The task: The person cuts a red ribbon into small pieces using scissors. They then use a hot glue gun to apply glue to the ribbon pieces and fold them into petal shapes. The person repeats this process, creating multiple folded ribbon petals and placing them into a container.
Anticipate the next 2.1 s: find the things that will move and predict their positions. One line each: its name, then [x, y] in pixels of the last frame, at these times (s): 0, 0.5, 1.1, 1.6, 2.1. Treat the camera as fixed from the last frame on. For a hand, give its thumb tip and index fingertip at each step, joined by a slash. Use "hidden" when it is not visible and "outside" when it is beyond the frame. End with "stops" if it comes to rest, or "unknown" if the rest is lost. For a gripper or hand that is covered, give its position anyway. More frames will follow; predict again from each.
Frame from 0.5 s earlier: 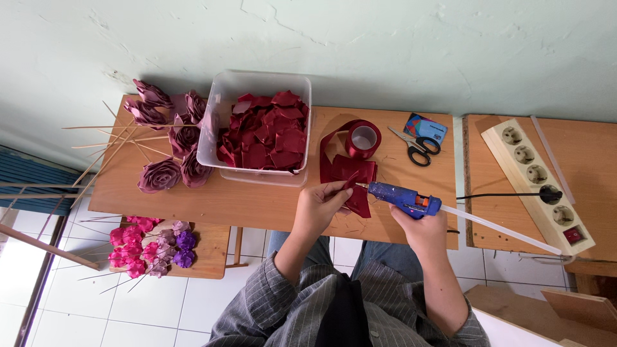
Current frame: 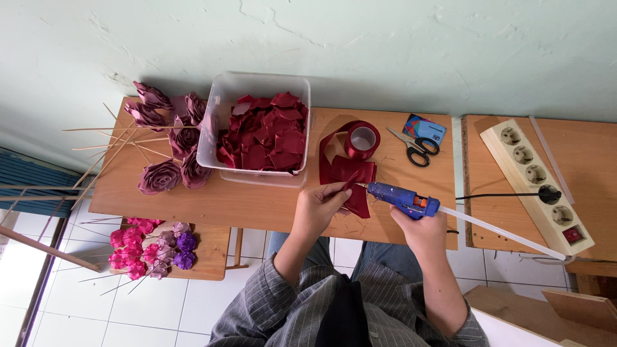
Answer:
left hand: [348, 194]/[350, 184] [345, 192]/[346, 183] [343, 192]/[343, 182] [340, 185]/[341, 177] [338, 184]/[338, 176]

